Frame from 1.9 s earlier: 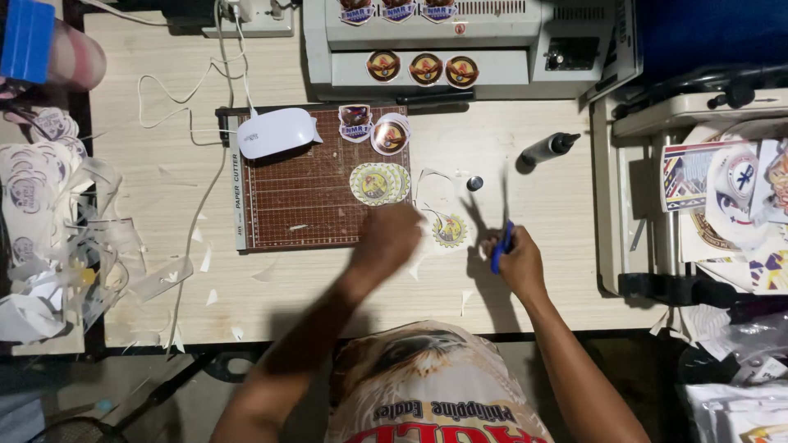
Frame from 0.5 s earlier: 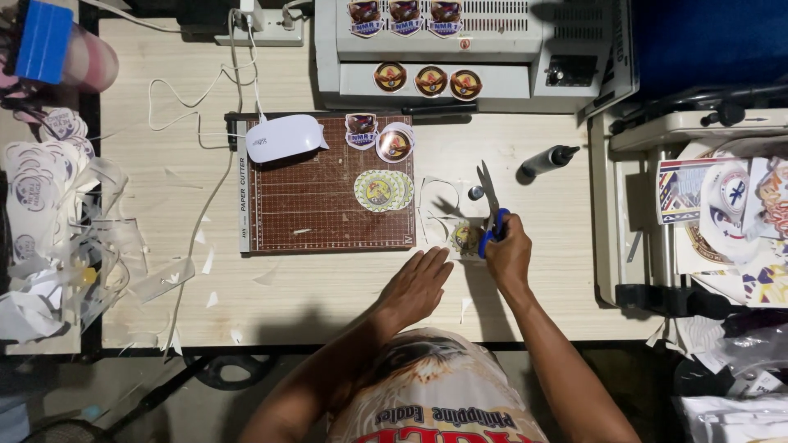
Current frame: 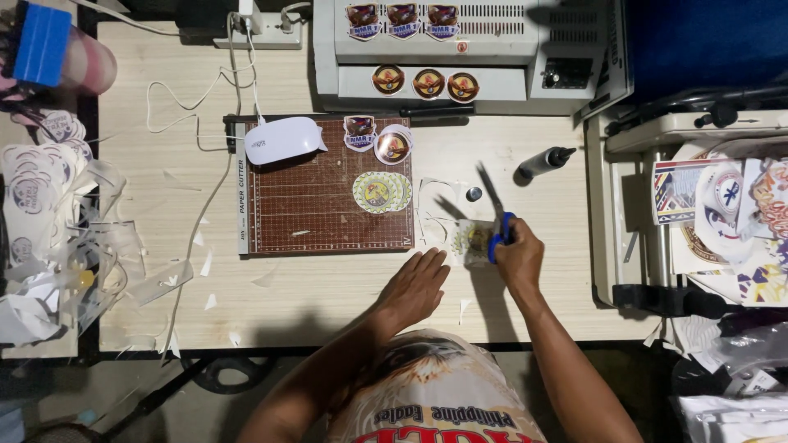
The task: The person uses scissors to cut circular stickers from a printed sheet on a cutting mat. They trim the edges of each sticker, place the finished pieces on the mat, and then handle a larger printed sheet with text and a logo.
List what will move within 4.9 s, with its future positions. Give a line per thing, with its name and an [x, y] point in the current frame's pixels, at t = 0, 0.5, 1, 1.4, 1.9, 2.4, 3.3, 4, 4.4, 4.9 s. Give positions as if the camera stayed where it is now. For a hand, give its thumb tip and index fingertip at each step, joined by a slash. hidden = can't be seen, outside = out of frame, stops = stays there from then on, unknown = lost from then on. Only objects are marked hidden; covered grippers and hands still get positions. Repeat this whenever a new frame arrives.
blue-handled scissors: [501, 218] [518, 215] [479, 247] [449, 264] [453, 262] [456, 260] [472, 265] [449, 269] [450, 267] [459, 265]
yellow gear-logo sticker: [469, 240] [466, 244] [414, 202] [422, 204] [427, 208] [429, 206] [429, 207] [412, 211] [423, 215] [432, 222]
left hand: [442, 293]/[446, 265] [461, 256]/[458, 256] [425, 214]/[429, 218] [431, 215]/[430, 239] [435, 218]/[439, 225] [436, 217]/[439, 221] [436, 215]/[435, 225] [455, 245]/[439, 235] [431, 221]/[435, 232] [441, 229]/[445, 239]
right hand: [498, 239]/[502, 226] [488, 232]/[496, 224] [453, 279]/[459, 269] [430, 303]/[434, 289] [435, 301]/[440, 296] [441, 298]/[442, 298] [460, 298]/[467, 301] [441, 310]/[442, 308] [433, 309]/[440, 307] [439, 303]/[445, 299]

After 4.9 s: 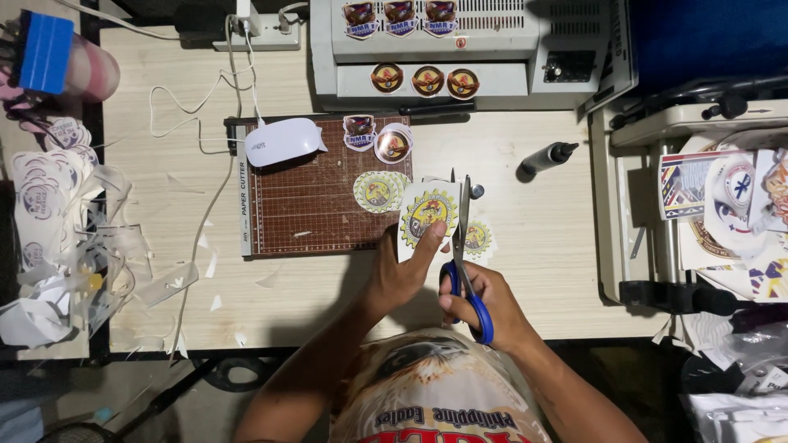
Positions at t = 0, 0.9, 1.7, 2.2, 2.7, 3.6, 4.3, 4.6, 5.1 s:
blue-handled scissors: [459, 261] [472, 261] [494, 266] [485, 267] [463, 265] [470, 263] [486, 266] [494, 267] [500, 267]
left hand: [439, 226]/[444, 235] [435, 221]/[440, 235] [433, 231]/[436, 237] [441, 248]/[444, 227] [437, 222]/[443, 220] [444, 226]/[450, 234] [439, 228]/[441, 246] [434, 230]/[428, 256] [431, 236]/[430, 249]
right hand: [439, 299]/[446, 295] [464, 301]/[468, 299] [495, 307]/[503, 307] [479, 308]/[485, 307] [447, 310]/[454, 304] [455, 304]/[460, 304] [481, 309]/[487, 308] [492, 309]/[504, 310] [501, 308]/[515, 309]

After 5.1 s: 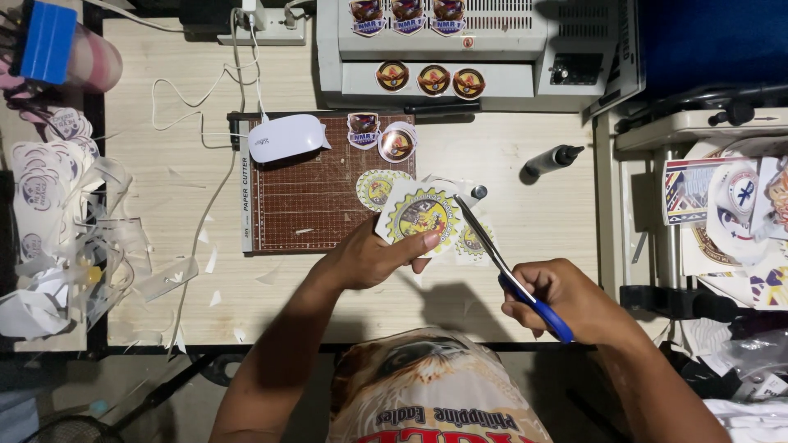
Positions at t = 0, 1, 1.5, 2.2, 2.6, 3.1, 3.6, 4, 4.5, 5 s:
blue-handled scissors: [504, 269] [467, 267] [473, 269] [486, 272] [497, 273] [503, 270] [474, 263] [474, 262] [476, 262] [484, 263]
yellow gear-logo sticker: [422, 220] [433, 224] [431, 225] [428, 229] [426, 230] [427, 223] [438, 212] [441, 218] stops
left hand: [436, 237]/[434, 249] [447, 228]/[451, 235] [445, 227]/[451, 236] [442, 234]/[444, 248] [441, 237]/[441, 245] [439, 243]/[440, 244] [441, 217]/[448, 232] [447, 228]/[450, 241] [448, 228]/[452, 242] [443, 230]/[437, 254]
right hand: [503, 310]/[517, 312] [451, 311]/[456, 305] [461, 311]/[464, 309] [481, 314]/[488, 314] [501, 316]/[511, 317] [506, 314]/[517, 315] [458, 307]/[466, 306] [455, 306]/[460, 298] [458, 304]/[463, 302] [475, 307]/[480, 305]

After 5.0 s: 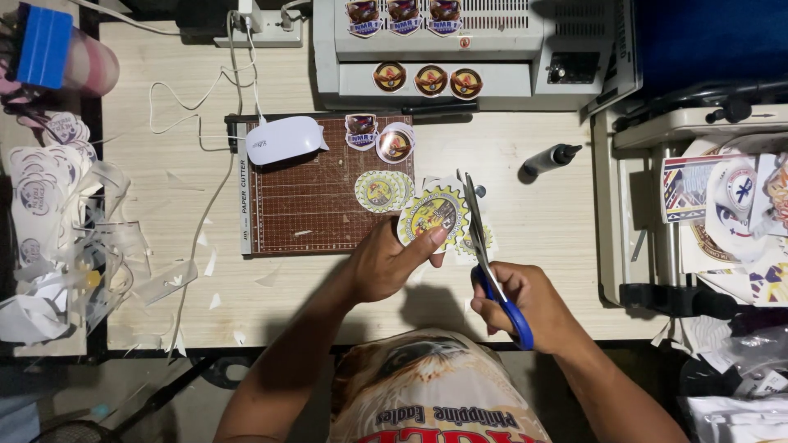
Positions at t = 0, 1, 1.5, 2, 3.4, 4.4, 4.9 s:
blue-handled scissors: [483, 261] [509, 268] [473, 265] [475, 261] [502, 273] [497, 231] [502, 228]
yellow gear-logo sticker: [435, 219] [425, 227] [423, 206] [440, 223] [432, 231] [435, 265] [383, 201]
left hand: [440, 228]/[435, 253] [431, 243]/[427, 252] [429, 210]/[442, 214] [444, 229]/[450, 230] [439, 238]/[441, 248] [432, 265]/[436, 266] [377, 205]/[374, 200]
right hand: [473, 305]/[479, 303] [511, 309]/[527, 312] [459, 309]/[470, 305] [459, 308]/[465, 301] [501, 316]/[511, 317] [460, 266]/[467, 257] [475, 249]/[480, 246]

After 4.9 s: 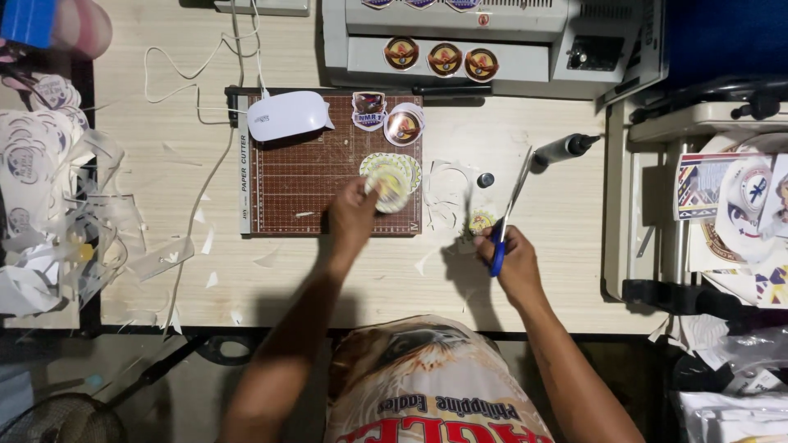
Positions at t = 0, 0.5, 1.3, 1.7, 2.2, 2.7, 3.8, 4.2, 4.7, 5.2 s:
blue-handled scissors: [506, 219] [508, 209] [497, 208] [511, 206] [530, 215] [530, 290] [538, 336] [524, 324] [502, 321] [486, 301]
yellow gear-logo sticker: [388, 188] [393, 158] stops
yellow gear-logo sticker: [481, 224] [481, 224] [476, 235] [484, 236] [496, 292] [520, 440] hidden hidden hidden hidden
left hand: [378, 191]/[375, 185] [414, 217]/[410, 210] [451, 287]/[459, 262] [450, 284]/[460, 258] [475, 252]/[480, 247] [473, 257]/[472, 265] [540, 323]/[541, 301] [530, 315]/[529, 293] [491, 298]/[496, 271] [465, 274]/[469, 241]
right hand: [478, 239]/[483, 237] [486, 232]/[511, 227] [485, 229]/[507, 219] [502, 228]/[512, 227] [495, 244]/[507, 236] [497, 341]/[502, 311] [512, 389]/[507, 361] [496, 371]/[499, 355] [474, 362]/[478, 358] [459, 341]/[465, 341]

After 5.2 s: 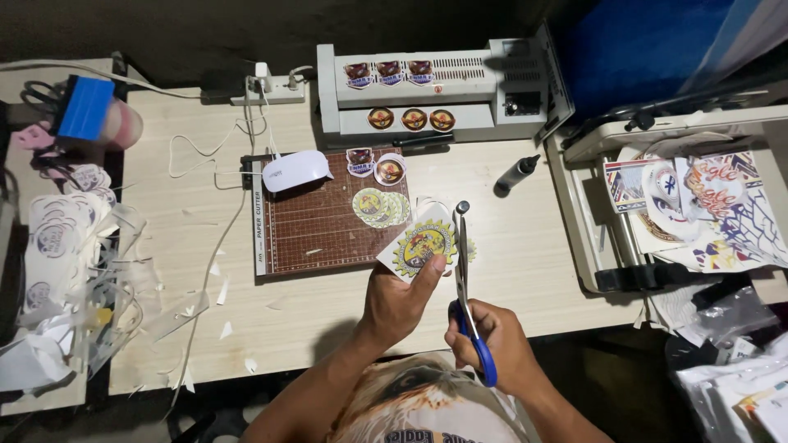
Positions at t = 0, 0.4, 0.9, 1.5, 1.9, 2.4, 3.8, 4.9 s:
blue-handled scissors: [463, 299] [466, 300] [471, 304] [473, 298] [479, 298] [493, 301] [448, 302] [458, 299]
yellow gear-logo sticker: [426, 249] [419, 248] [421, 252] [431, 258] [430, 258] [429, 261] [411, 238] [418, 253]
left hand: [440, 260]/[440, 240] [433, 259]/[436, 239] [434, 265]/[436, 253] [440, 273]/[444, 274] [439, 274]/[442, 274] [439, 279]/[441, 271] [423, 243]/[430, 239] [428, 260]/[435, 259]
right hand: [448, 336]/[453, 336] [453, 338]/[459, 338] [460, 345]/[465, 338] [461, 339]/[465, 333] [474, 342]/[478, 336] [490, 342]/[505, 344] [435, 338]/[444, 339] [446, 336]/[452, 335]

